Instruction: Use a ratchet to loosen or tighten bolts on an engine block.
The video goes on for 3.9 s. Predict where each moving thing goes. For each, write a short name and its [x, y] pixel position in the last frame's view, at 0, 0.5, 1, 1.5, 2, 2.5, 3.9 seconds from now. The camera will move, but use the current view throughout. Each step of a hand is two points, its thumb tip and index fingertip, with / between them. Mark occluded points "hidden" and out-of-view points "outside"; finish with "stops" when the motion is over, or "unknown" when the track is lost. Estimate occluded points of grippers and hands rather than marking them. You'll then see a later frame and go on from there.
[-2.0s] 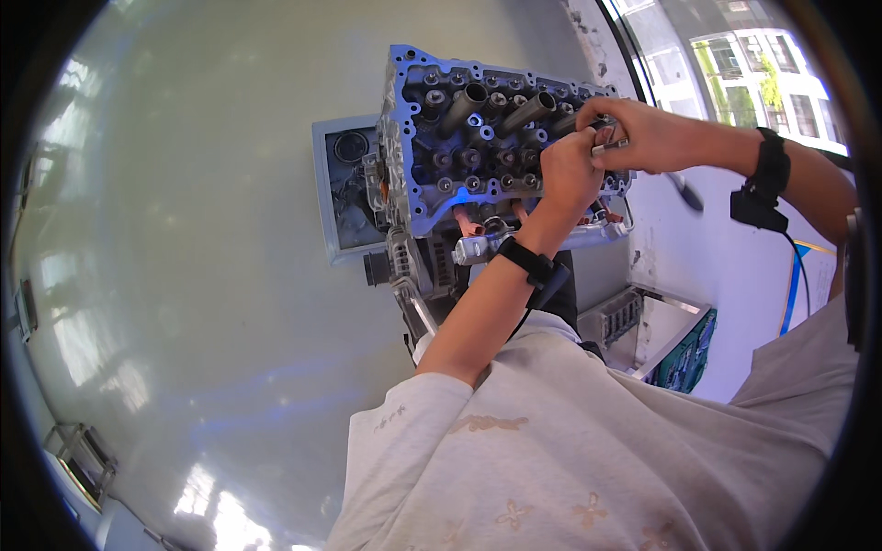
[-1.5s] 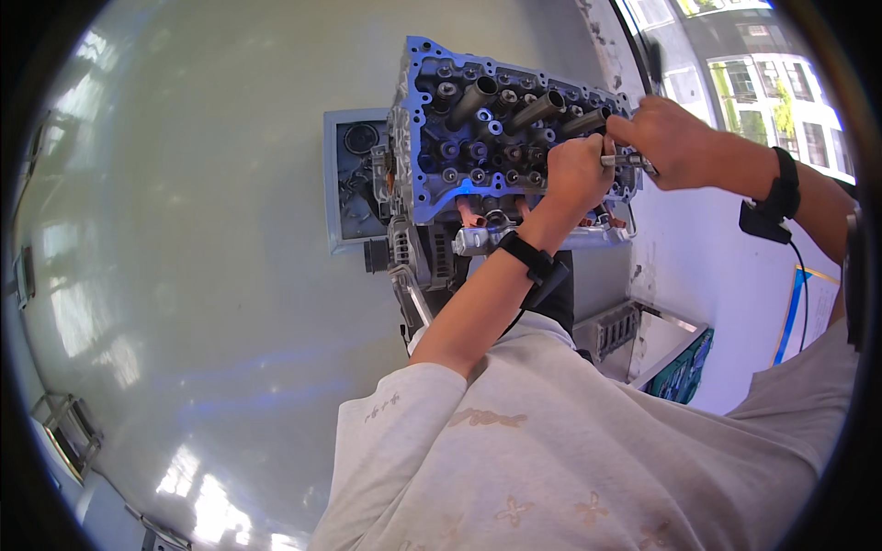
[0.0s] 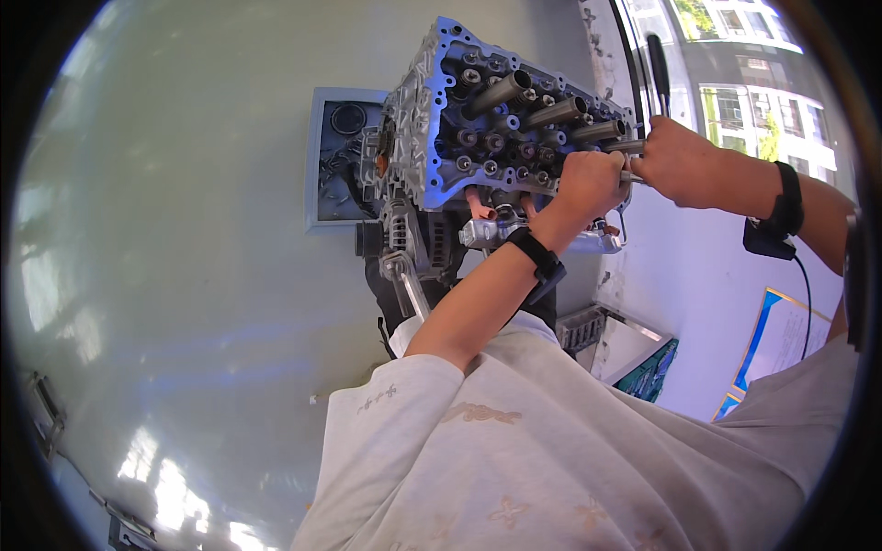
black-handled ratchet with socket extension: [638, 176] [639, 174] [639, 169] [639, 180] [629, 173] [635, 95] [652, 172]
left hand: [624, 177]/[615, 171] [627, 171]/[620, 169] [621, 163]/[613, 164] [627, 175]/[619, 168] [619, 177]/[612, 169] [620, 169]/[613, 163] [618, 146]/[606, 164]
right hand: [677, 180]/[661, 173] [678, 178]/[671, 171] [653, 164]/[629, 152] [651, 172]/[636, 162] [648, 169]/[629, 158] [643, 164]/[631, 153] [641, 208]/[644, 210]

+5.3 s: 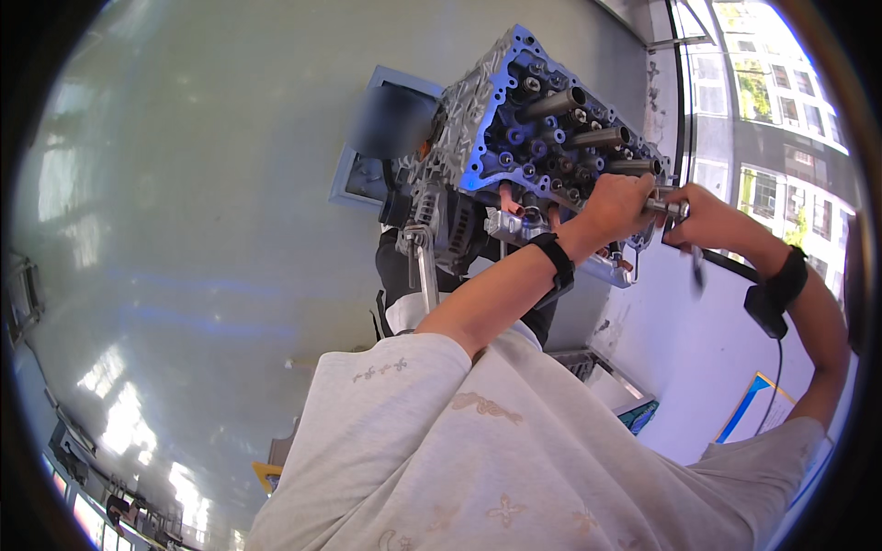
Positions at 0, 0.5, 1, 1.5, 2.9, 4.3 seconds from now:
right hand: [675, 241]/[670, 229] [673, 237]/[671, 225] [673, 230]/[667, 226] [666, 241]/[663, 235] [675, 235]/[668, 223] [670, 215]/[664, 208]

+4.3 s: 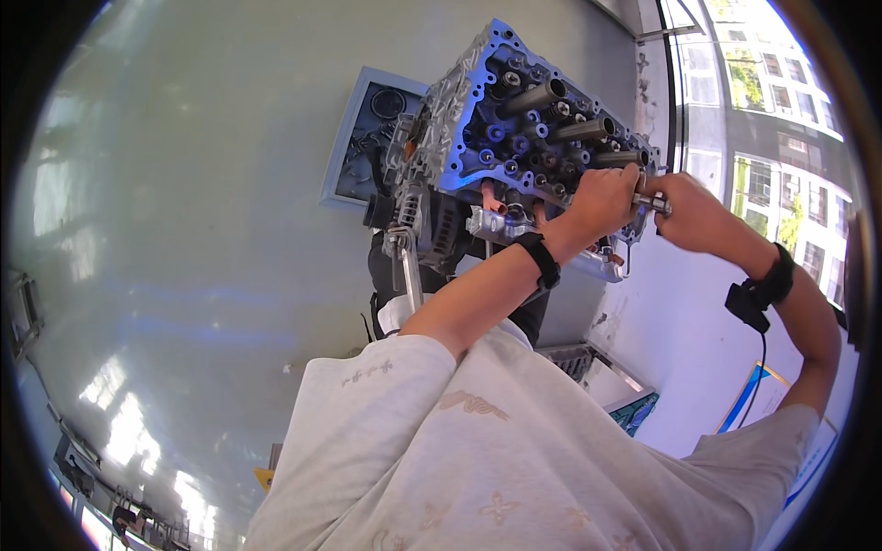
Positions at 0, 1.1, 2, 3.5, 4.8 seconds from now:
black-handled ratchet with socket extension: [661, 204] [656, 208] [665, 180] [621, 133] [598, 172]
left hand: [641, 195]/[631, 190] [643, 197]/[635, 185] [640, 174]/[621, 183] [593, 67]/[570, 104] [579, 131]/[575, 146]
right hand: [661, 209]/[654, 202] [649, 215]/[653, 215] [666, 187]/[670, 169] [676, 222]/[669, 198] [613, 221]/[620, 182]

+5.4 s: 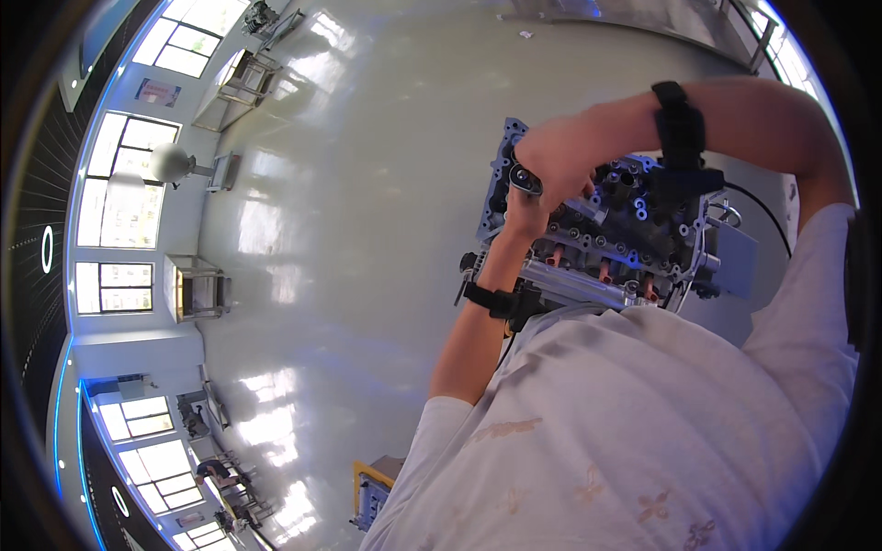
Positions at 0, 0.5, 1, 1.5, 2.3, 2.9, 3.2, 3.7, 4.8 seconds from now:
black-handled ratchet with socket extension: [529, 182] [525, 173] [511, 171] [520, 177] [536, 162] [561, 159] [597, 149] [565, 154] [595, 165]
left hand: [554, 173]/[557, 176] [552, 167]/[549, 163] [527, 170]/[517, 161] [534, 173]/[528, 168] [541, 189]/[534, 188] [564, 195]/[520, 173] [572, 195]/[528, 164] [576, 186]/[542, 162] [584, 190]/[584, 182]
right hand: [565, 176]/[567, 167] [567, 180]/[570, 172] [552, 158]/[555, 152] [551, 151]/[544, 147] [565, 173]/[567, 169] [584, 195]/[577, 193] [604, 137]/[588, 142] [573, 184]/[572, 180] [608, 177]/[599, 170]

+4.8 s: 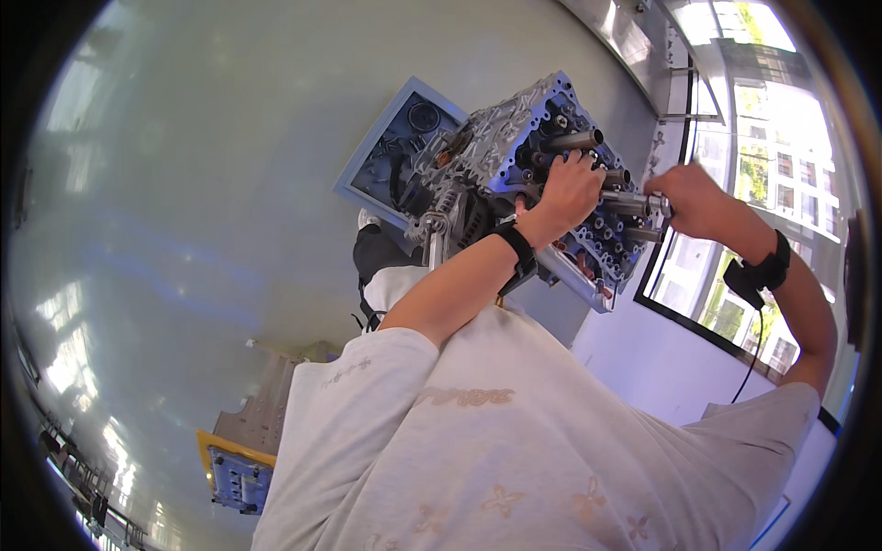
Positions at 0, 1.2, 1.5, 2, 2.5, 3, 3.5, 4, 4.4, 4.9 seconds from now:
black-handled ratchet with socket extension: [657, 205] [599, 162] [590, 137] [595, 177] [591, 161] [587, 148] [587, 169] [591, 160] [578, 147] [574, 168]
left hand: [589, 186]/[593, 180] [556, 168]/[563, 170] [565, 164]/[576, 163] [583, 162]/[586, 171] [578, 144]/[574, 148] [570, 150]/[575, 161] [574, 152]/[574, 166] [569, 142]/[572, 148] [565, 154]/[571, 165] [555, 148]/[554, 157]
right hand: [666, 224]/[657, 210] [665, 198]/[664, 181] [642, 137]/[640, 124] [629, 201]/[633, 191] [618, 205]/[624, 210] [640, 142]/[643, 133] [631, 192]/[631, 176] [625, 215]/[624, 206] [629, 132]/[633, 121] [627, 220]/[621, 202]

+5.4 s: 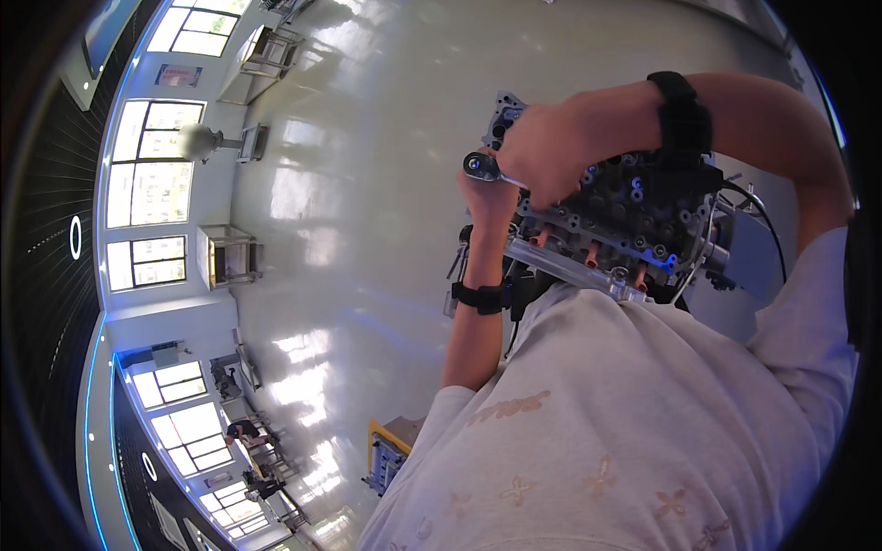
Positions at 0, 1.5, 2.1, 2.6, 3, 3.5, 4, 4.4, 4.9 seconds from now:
black-handled ratchet with socket extension: [487, 169] [474, 176] [481, 151] [494, 171] [481, 164] [523, 149] [558, 176] [549, 170] [517, 154]
left hand: [504, 157]/[506, 167] [516, 172]/[515, 164] [504, 155]/[513, 146] [520, 154]/[528, 155] [498, 165]/[508, 161] [533, 161]/[535, 162] [559, 167]/[553, 160] [555, 170]/[559, 172] [521, 151]/[531, 154]
right hand: [548, 181]/[553, 176] [537, 181]/[544, 173] [515, 108]/[511, 101] [544, 192]/[561, 174] [536, 145]/[539, 136] [545, 123]/[543, 100] [568, 230]/[574, 206] [569, 184]/[565, 187] [590, 214]/[565, 166]

